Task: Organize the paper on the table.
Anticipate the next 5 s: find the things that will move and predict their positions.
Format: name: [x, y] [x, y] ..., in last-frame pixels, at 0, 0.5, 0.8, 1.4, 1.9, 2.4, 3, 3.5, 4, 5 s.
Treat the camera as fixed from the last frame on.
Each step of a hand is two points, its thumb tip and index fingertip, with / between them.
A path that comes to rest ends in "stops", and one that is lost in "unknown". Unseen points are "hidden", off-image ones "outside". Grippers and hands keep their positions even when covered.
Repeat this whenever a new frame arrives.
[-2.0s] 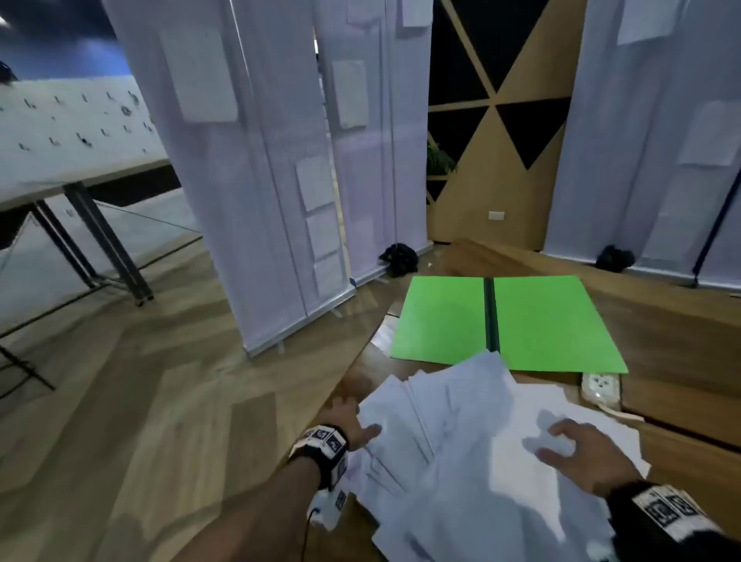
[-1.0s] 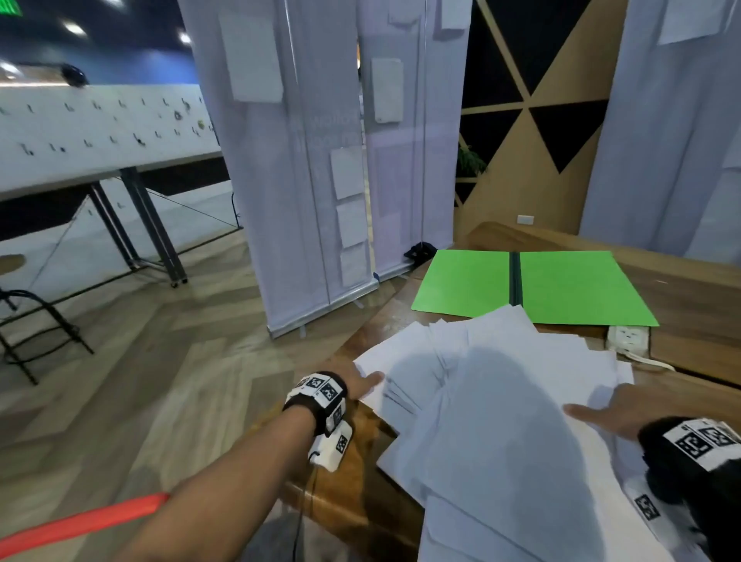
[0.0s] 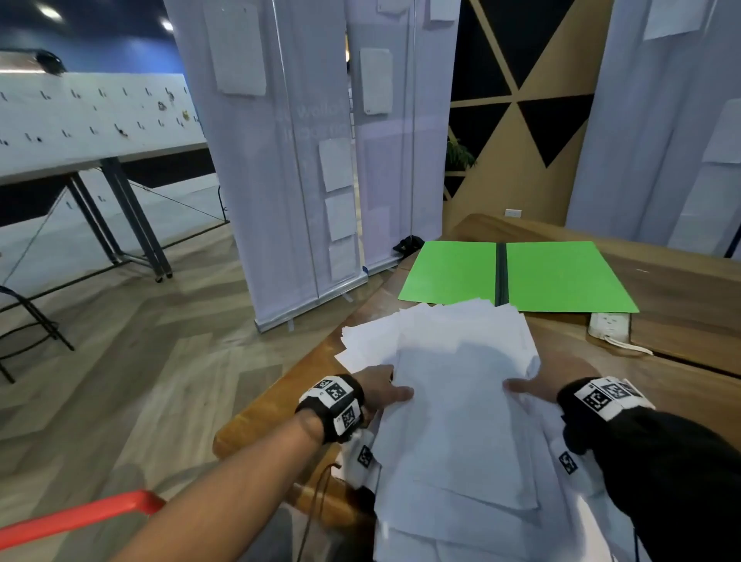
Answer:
stack of white paper sheets: [461, 417] [451, 413] [445, 412] [446, 411] [439, 412] [442, 422] [441, 420] [450, 421] [460, 381] [481, 256]
left hand: [411, 394]/[399, 388] [358, 373]/[370, 341] [383, 379]/[362, 341] [403, 362]/[386, 354] [395, 354]/[371, 348] [384, 363]/[360, 339] [401, 354]/[374, 347] [404, 369]/[390, 374] [418, 344]/[417, 328] [432, 286]/[421, 261]
right hand: [499, 375]/[534, 370] [536, 405]/[558, 398] [534, 412]/[546, 419] [484, 386]/[499, 373] [473, 409]/[485, 363] [496, 405]/[502, 377] [513, 447]/[503, 418] [488, 403]/[515, 395] [514, 372]/[530, 364] [533, 294]/[544, 280]

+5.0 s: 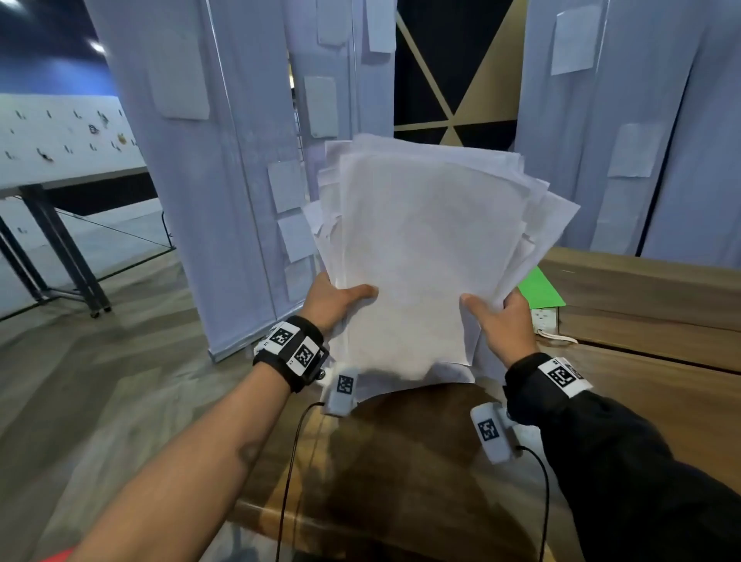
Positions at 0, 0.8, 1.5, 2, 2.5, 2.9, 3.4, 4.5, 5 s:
stack of white paper sheets: [419, 264] [417, 274] [426, 264] [420, 289] [420, 317] [422, 289] [419, 307] [413, 310] [413, 329]
left hand: [377, 294]/[367, 272] [374, 296]/[366, 285] [370, 293]/[346, 257] [374, 300]/[351, 280] [373, 313]/[353, 298] [379, 260]/[352, 258] [380, 292]/[365, 273] [369, 294]/[360, 278] [375, 307]/[361, 281]
right hand: [467, 295]/[475, 282] [462, 301]/[468, 290] [473, 289]/[487, 272] [474, 295]/[489, 264] [475, 302]/[479, 284] [477, 276]/[481, 272] [465, 273]/[479, 255] [460, 290]/[467, 273] [463, 281]/[468, 268]

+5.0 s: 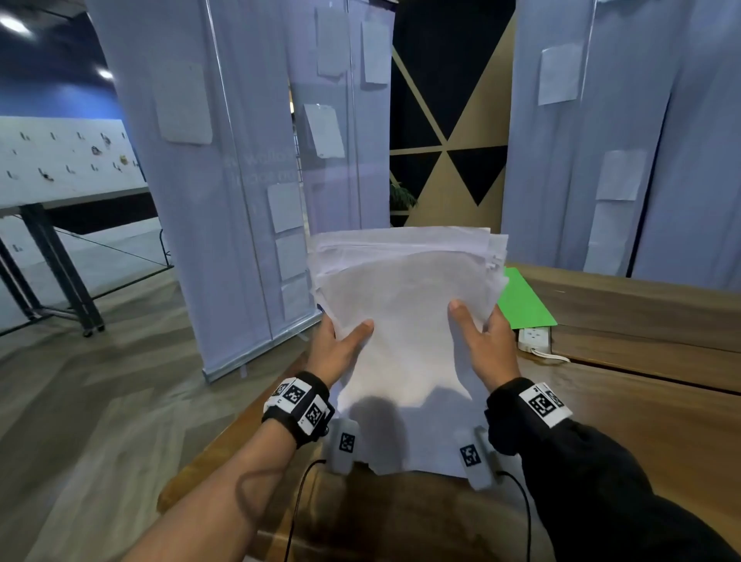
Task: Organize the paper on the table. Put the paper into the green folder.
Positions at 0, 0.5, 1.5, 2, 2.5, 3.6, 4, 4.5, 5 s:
stack of white paper sheets: [409, 348] [397, 303] [435, 399] [426, 408] [428, 416] [399, 359] [400, 340] [402, 347] [399, 353]
left hand: [372, 326]/[358, 301] [355, 290]/[343, 271] [328, 381]/[326, 381] [357, 386]/[329, 399] [352, 396]/[332, 403] [317, 354]/[318, 334] [312, 337]/[312, 329] [314, 342]/[313, 330] [330, 358]/[325, 340]
right hand: [455, 302]/[461, 289] [446, 321]/[470, 312] [488, 416]/[488, 415] [475, 390]/[489, 402] [500, 416]/[499, 407] [468, 347]/[481, 322] [482, 326]/[489, 302] [483, 332]/[489, 317] [495, 287]/[502, 310]

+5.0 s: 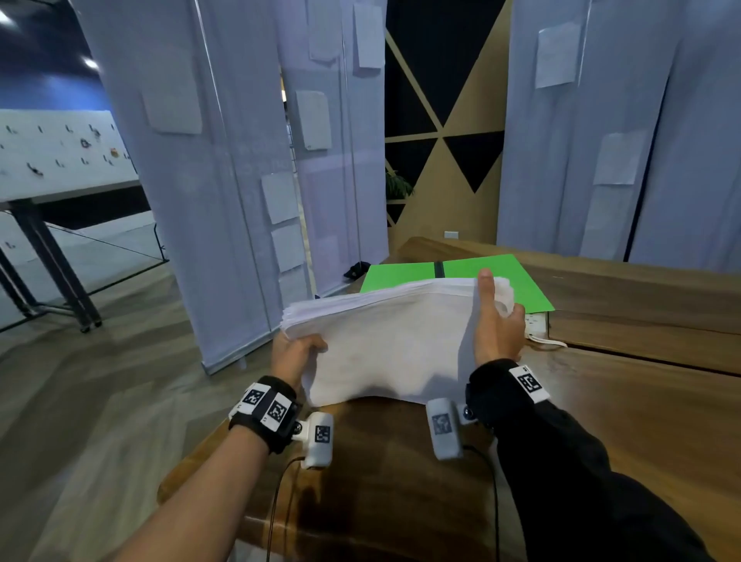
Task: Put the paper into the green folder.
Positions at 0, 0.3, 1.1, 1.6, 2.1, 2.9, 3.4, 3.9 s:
stack of white paper sheets: [396, 342] [396, 342] [401, 348] [399, 355] [399, 354] [399, 337] [405, 327] [405, 332]
left hand: [327, 348]/[322, 330] [326, 342]/[322, 323] [321, 332]/[319, 321] [303, 286]/[303, 301] [315, 287]/[292, 305] [343, 318]/[335, 313] [326, 336]/[320, 321] [331, 333]/[323, 317]
right hand: [492, 273]/[499, 297] [488, 282]/[501, 296] [475, 324]/[488, 311] [471, 351]/[475, 332] [470, 345]/[482, 324] [462, 336]/[467, 329] [482, 335]/[486, 322] [484, 331]/[493, 310]

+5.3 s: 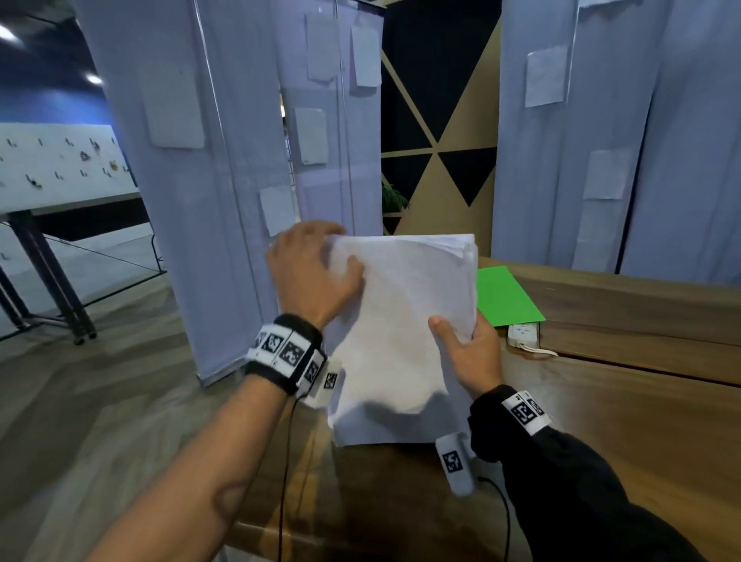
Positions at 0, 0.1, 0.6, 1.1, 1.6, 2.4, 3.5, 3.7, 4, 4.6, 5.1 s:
stack of white paper sheets: [401, 336] [402, 336] [398, 326] [390, 317] [396, 322] [399, 344] [402, 318] [403, 328] [403, 333] [401, 338] [404, 341]
left hand: [359, 260]/[347, 233] [348, 290]/[307, 257] [355, 322]/[346, 296] [347, 312]/[332, 281] [344, 323]/[330, 295] [368, 303]/[356, 294] [372, 339]/[356, 314] [372, 347]/[357, 325] [383, 349]/[368, 342] [382, 328]/[372, 310] [383, 333]/[372, 316]
right hand: [434, 320]/[439, 308] [439, 323]/[444, 310] [433, 305]/[447, 291] [434, 287]/[442, 278] [459, 284]/[466, 271] [444, 293]/[449, 297] [423, 321]/[439, 297] [423, 332]/[435, 310] [425, 337]/[440, 311] [429, 345]/[438, 325] [453, 266]/[460, 240]

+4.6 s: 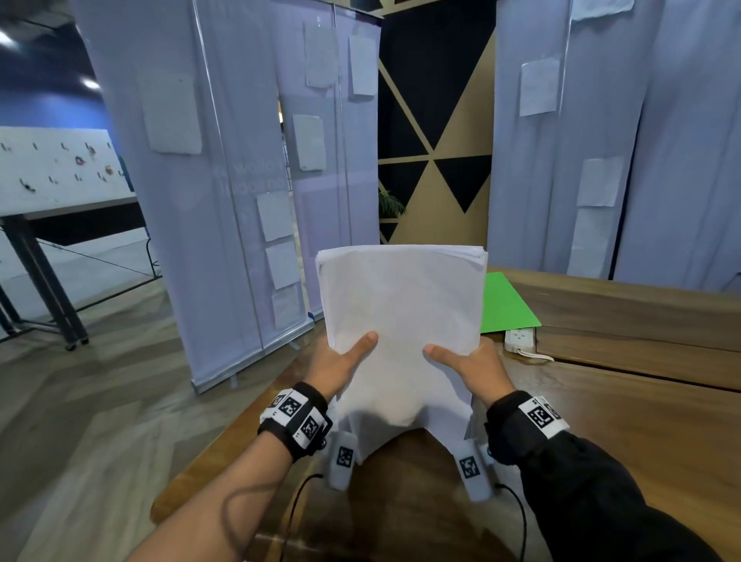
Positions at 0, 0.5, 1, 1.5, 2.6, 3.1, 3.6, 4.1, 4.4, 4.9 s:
stack of white paper sheets: [401, 343] [404, 346] [404, 342] [406, 346] [406, 347] [407, 347] [419, 311] [417, 333] [424, 332] [449, 318]
left hand: [382, 333]/[371, 316] [382, 338]/[372, 321] [357, 288]/[316, 256] [354, 268]/[346, 251] [348, 267]/[337, 257] [360, 268]/[330, 252] [391, 332]/[379, 325] [393, 367]/[373, 340] [396, 357]/[391, 338] [421, 332]/[417, 321]
right hand: [428, 350]/[436, 330] [452, 272]/[459, 247] [452, 261]/[463, 252] [453, 261]/[468, 247] [449, 265]/[471, 246] [448, 270]/[475, 252] [438, 316]/[454, 307] [440, 356]/[452, 347] [450, 360]/[456, 342] [476, 375]/[476, 356]

